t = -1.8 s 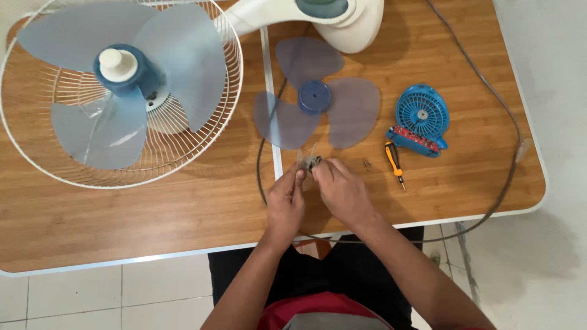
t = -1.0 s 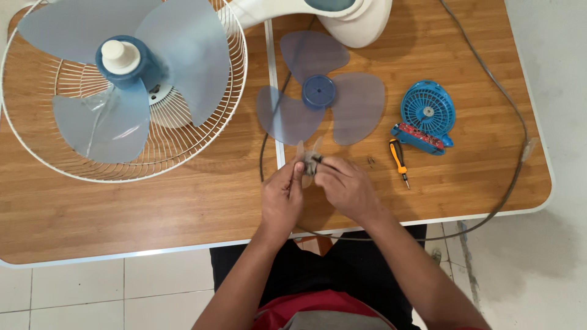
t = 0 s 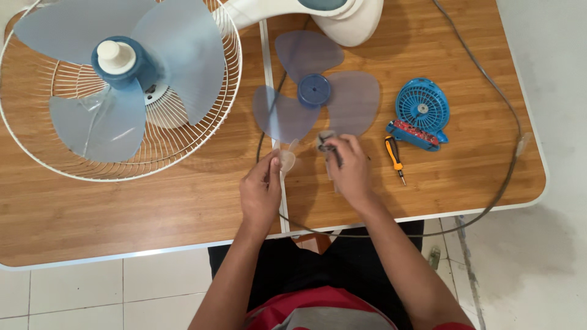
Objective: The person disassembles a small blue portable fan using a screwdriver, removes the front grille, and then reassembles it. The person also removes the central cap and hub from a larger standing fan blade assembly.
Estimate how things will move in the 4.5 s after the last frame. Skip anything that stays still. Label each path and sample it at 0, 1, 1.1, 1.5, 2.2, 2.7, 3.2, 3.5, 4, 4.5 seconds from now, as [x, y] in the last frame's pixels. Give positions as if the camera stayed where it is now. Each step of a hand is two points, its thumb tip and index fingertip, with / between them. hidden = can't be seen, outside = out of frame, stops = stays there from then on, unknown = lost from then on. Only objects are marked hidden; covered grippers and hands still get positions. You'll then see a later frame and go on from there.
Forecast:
grey cleaning cloth: [327, 148] [312, 155] stops
small translucent fan propeller: [285, 161] [335, 162] [339, 162] [354, 167] [366, 148] [397, 133] [394, 141] [369, 144] [297, 150] [297, 152]
blue mini fan rear housing with circuit board: [421, 113] [421, 113] [421, 113] [421, 113] [424, 116] [425, 118] [426, 119] [393, 120] [307, 152] [303, 153]
left hand: [278, 159]/[277, 150] [325, 188]/[343, 170] [346, 194]/[347, 170] [347, 167]/[341, 160] [351, 148]/[349, 143] [383, 129]/[382, 126] [378, 138]/[377, 135] [353, 142]/[352, 138] [279, 154]/[281, 149] [281, 157]/[283, 153]
right hand: [331, 152]/[328, 141] [352, 173]/[341, 171] [354, 176]/[346, 172] [367, 177]/[359, 173] [412, 150]/[429, 127] [417, 152]/[426, 136] [419, 160]/[429, 141] [392, 163]/[400, 144] [318, 190]/[317, 171] [322, 190]/[316, 169]

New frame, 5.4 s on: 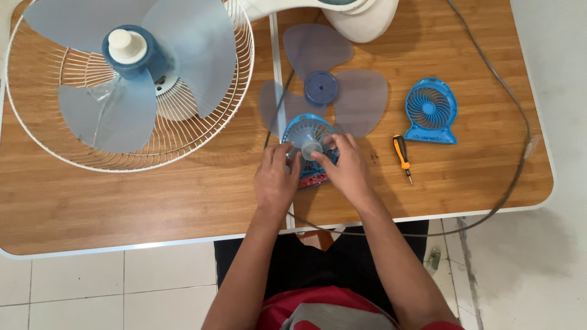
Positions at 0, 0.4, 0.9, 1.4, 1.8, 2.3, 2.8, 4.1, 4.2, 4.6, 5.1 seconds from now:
small translucent fan propeller: [311, 148] [307, 147] [309, 144] [309, 144] [310, 144] [310, 143] [314, 147] [320, 145] [320, 143] [289, 145] [303, 159]
blue mini fan rear housing with circuit board: [309, 150] [307, 150] [308, 148] [308, 147] [309, 147] [309, 147] [314, 148] [320, 145] [320, 144] [290, 146] [305, 161]
left hand: [298, 156]/[289, 144] [298, 156]/[280, 132] [295, 160]/[277, 134] [291, 159]/[277, 132] [291, 161]/[276, 133] [292, 160]/[279, 133] [296, 159]/[284, 134] [316, 149]/[305, 124] [315, 151]/[301, 122] [286, 148]/[270, 132] [302, 161]/[288, 149]
right hand: [312, 155]/[327, 142] [311, 151]/[325, 139] [312, 150]/[327, 123] [312, 148]/[328, 121] [313, 149]/[327, 123] [312, 147]/[327, 123] [316, 148]/[339, 115] [323, 146]/[338, 120] [323, 144]/[338, 119] [337, 148]/[341, 132] [368, 175]/[376, 162]

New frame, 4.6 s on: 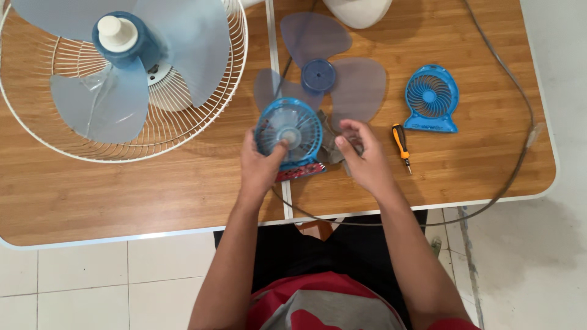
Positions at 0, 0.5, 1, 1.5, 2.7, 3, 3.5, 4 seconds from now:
small translucent fan propeller: [289, 137] [304, 151] [337, 135] [365, 132] hidden hidden hidden hidden
blue mini fan rear housing with circuit board: [290, 138] [305, 153] [337, 139] [365, 136] [320, 151] [316, 155] [332, 159] hidden
blue mini fan front grille: [430, 99] [430, 99] [430, 99] [433, 106] [337, 117] [328, 126] [326, 130] [319, 135]
left hand: [285, 140]/[270, 124] [302, 153]/[288, 141] [330, 135]/[318, 125] [362, 130]/[348, 125] [305, 116]/[312, 123] [309, 121]/[305, 123] [315, 129]/[308, 125] [304, 130]/[295, 121]
right hand: [337, 140]/[341, 124] [370, 167]/[377, 153] [422, 148]/[429, 135] [425, 144]/[425, 131] [366, 154]/[365, 141] [363, 164]/[363, 149] [319, 178]/[359, 115] [313, 181]/[349, 128]

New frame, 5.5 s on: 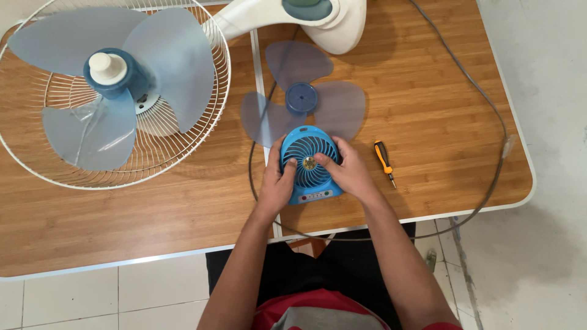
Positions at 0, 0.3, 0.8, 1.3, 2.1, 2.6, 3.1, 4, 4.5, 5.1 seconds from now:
blue mini fan rear housing with circuit board: hidden hidden [301, 151] [284, 168] [305, 178] [317, 180] [323, 186] stops
blue mini fan front grille: [310, 165] [316, 160] [288, 148] [258, 155] hidden hidden hidden hidden hidden hidden
left hand: [294, 159]/[285, 137] [289, 159]/[274, 136] [313, 171]/[276, 130] [263, 158]/[258, 143] [284, 155]/[283, 142] [299, 155]/[299, 144] [309, 161]/[308, 150] [311, 168]/[309, 155] stops
right hand: [315, 155]/[321, 140] [324, 149]/[335, 136] [285, 174]/[310, 151] [297, 169]/[302, 140] [337, 169]/[341, 149] [358, 163]/[360, 158] [351, 166]/[353, 162] [337, 161]/[338, 155] stops

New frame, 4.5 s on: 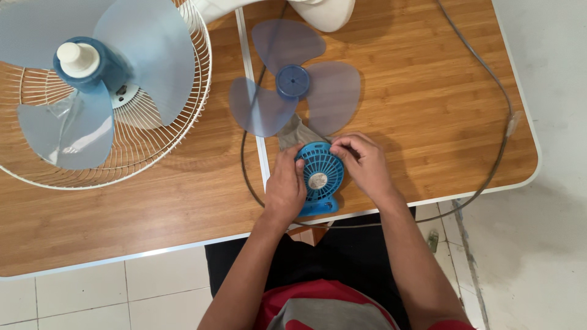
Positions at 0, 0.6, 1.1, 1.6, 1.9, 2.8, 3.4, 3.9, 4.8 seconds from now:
orange and black screwdriver: hidden hidden hidden hidden hidden [356, 148] [364, 155] [345, 154] [345, 153]
left hand: [302, 159]/[300, 146] [301, 159]/[299, 145] [300, 157]/[300, 145] [298, 157]/[297, 145] [295, 156]/[295, 146] [291, 152]/[291, 145] [294, 154]/[292, 146] stops
right hand: [333, 149]/[333, 145] [333, 146]/[329, 143] [329, 148]/[330, 145] [325, 149]/[326, 147] [325, 148]/[324, 145] [357, 155]/[366, 140] [355, 155]/[356, 150] [332, 153]/[337, 147] [334, 153]/[338, 147]

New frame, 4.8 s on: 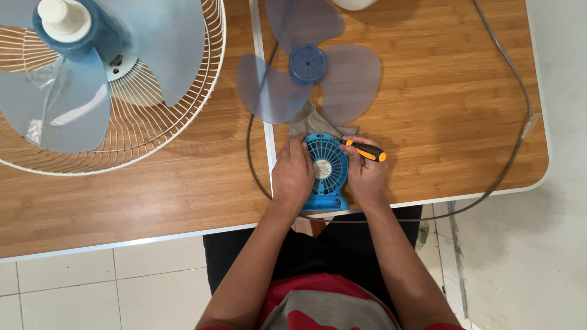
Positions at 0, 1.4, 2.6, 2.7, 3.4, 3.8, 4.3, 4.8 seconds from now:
blue mini fan rear housing with circuit board: [323, 171] [332, 179] [322, 170] [322, 170] [323, 172] [331, 183] [324, 180] [320, 175]
orange and black screwdriver: [363, 149] [398, 140] [356, 193] [357, 194] [371, 163] [368, 143] [368, 131] [362, 127]
left hand: [306, 146]/[302, 136] [346, 153]/[343, 128] [334, 174]/[305, 135] [334, 173]/[305, 134] [332, 171]/[313, 136] [336, 158]/[336, 146] [335, 154]/[330, 138] [311, 137]/[301, 134]
right hand: [348, 147]/[353, 140] [383, 140]/[383, 140] [352, 192]/[358, 187] [353, 192]/[358, 188] [354, 165]/[361, 161] [344, 150]/[357, 151] [340, 153]/[355, 140] [339, 141]/[350, 129]

